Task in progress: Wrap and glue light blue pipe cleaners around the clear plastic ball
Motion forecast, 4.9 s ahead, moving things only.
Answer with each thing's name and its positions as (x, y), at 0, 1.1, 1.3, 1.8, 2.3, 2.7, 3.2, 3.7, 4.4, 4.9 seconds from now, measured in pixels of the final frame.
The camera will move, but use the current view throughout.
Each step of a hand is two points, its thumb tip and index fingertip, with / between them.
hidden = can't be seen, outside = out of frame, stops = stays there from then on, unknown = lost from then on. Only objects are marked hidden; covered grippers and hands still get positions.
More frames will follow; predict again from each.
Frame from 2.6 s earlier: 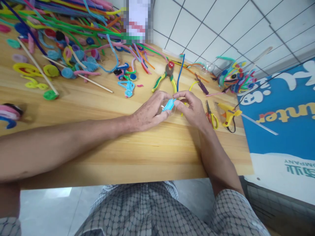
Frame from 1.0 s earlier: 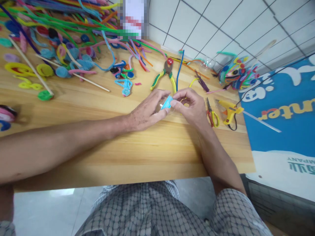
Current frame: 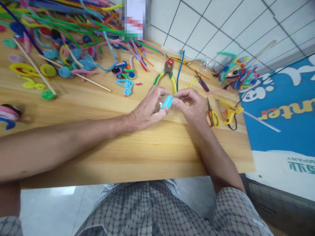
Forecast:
right hand: (169, 98)/(173, 99) (167, 100)/(172, 101) (169, 99)/(172, 101) (169, 99)/(173, 101) (168, 101)/(172, 103) (169, 101)/(171, 103) (171, 104)/(169, 104) (167, 111)/(169, 103) (165, 113)/(168, 101) (164, 115)/(167, 100)

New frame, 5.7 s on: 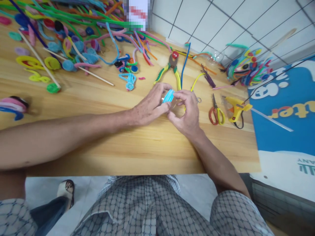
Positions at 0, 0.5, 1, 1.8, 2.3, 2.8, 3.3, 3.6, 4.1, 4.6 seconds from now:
left hand: (170, 105)/(172, 92) (172, 100)/(172, 92) (168, 95)/(171, 91) (170, 106)/(175, 90) (173, 101)/(174, 90) (173, 106)/(173, 90) (171, 105)/(173, 90) (171, 100)/(173, 91) (167, 108)/(173, 91) (174, 102)/(173, 92)

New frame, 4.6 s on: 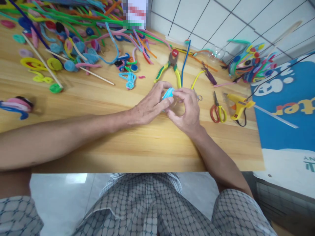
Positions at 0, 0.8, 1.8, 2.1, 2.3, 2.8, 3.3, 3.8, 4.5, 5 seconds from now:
right hand: (168, 108)/(170, 93) (167, 109)/(170, 93) (168, 108)/(171, 93) (168, 109)/(172, 91) (169, 108)/(171, 93) (169, 107)/(172, 95) (195, 103)/(190, 110) (244, 109)/(242, 116) (196, 96)/(196, 96) (165, 111)/(175, 89)

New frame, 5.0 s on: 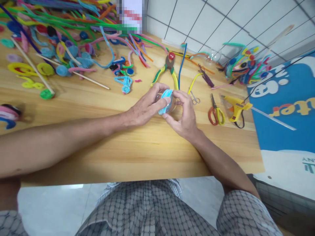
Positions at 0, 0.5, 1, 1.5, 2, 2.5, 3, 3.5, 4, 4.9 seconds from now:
clear plastic ball wrapped with light blue pipe cleaners: (166, 102) (169, 100) (170, 102) (169, 102) (172, 107) (170, 106) stops
left hand: (169, 99)/(170, 91) (171, 107)/(173, 89) (175, 119)/(175, 90) (170, 115)/(173, 92) (170, 119)/(177, 100) (169, 118)/(175, 96) stops
right hand: (162, 115)/(172, 93) (165, 113)/(178, 91) (169, 111)/(176, 92) (176, 107)/(175, 93) (181, 106)/(175, 94) (180, 102)/(177, 101) (184, 104)/(178, 102) (203, 94)/(200, 90) (201, 97)/(200, 92) (196, 97)/(197, 91)

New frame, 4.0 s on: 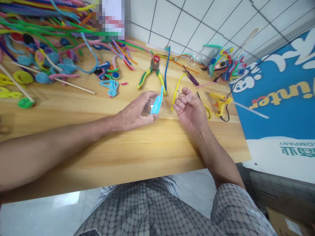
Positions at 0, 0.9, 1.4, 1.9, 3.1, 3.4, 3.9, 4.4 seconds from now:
clear plastic ball wrapped with light blue pipe cleaners: (156, 106) (155, 105) (152, 102) stops
yellow hot glue gun: (221, 101) (221, 101) (221, 101) hidden (188, 98) stops
left hand: (158, 118)/(160, 97) (157, 117)/(159, 95) (156, 113)/(155, 94) stops
right hand: (182, 95)/(182, 91) (178, 96)/(181, 90) (226, 111)/(237, 115) unknown

